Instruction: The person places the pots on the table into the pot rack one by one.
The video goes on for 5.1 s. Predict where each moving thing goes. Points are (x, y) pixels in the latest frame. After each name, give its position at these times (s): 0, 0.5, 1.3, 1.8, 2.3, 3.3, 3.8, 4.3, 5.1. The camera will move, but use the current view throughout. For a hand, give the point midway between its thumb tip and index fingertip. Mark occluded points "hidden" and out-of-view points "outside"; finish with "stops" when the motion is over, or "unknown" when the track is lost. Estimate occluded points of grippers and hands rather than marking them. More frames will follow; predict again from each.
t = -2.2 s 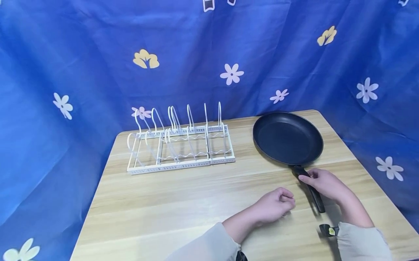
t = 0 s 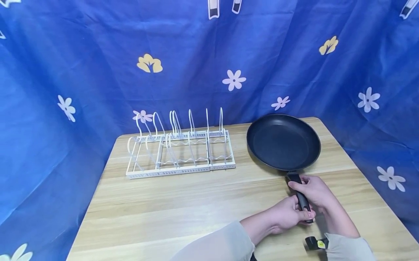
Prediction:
black frying pan: (284, 145) (287, 135) (290, 117) (272, 111) (265, 107) (259, 97) (236, 101) (229, 113) (220, 127)
left hand: (304, 212) (298, 216) (287, 217) (283, 216) (268, 216) (250, 214) (239, 215) (236, 216) (233, 215)
right hand: (281, 187) (279, 182) (272, 176) (261, 178) (249, 177) (231, 178) (217, 184) (214, 186) (212, 188)

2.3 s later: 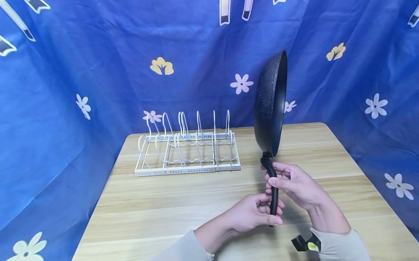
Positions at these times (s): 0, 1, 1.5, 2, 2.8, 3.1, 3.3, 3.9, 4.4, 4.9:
black frying pan: (271, 109) (266, 100) (244, 103) (236, 114) (227, 128) (224, 132) stops
left hand: (272, 216) (254, 213) (244, 213) (240, 215) (238, 215) (237, 215) (237, 214) (234, 204) (231, 201) (230, 201)
right hand: (254, 176) (237, 177) (223, 182) (220, 184) (217, 187) (217, 188) (217, 187) (216, 182) (217, 177) (218, 178)

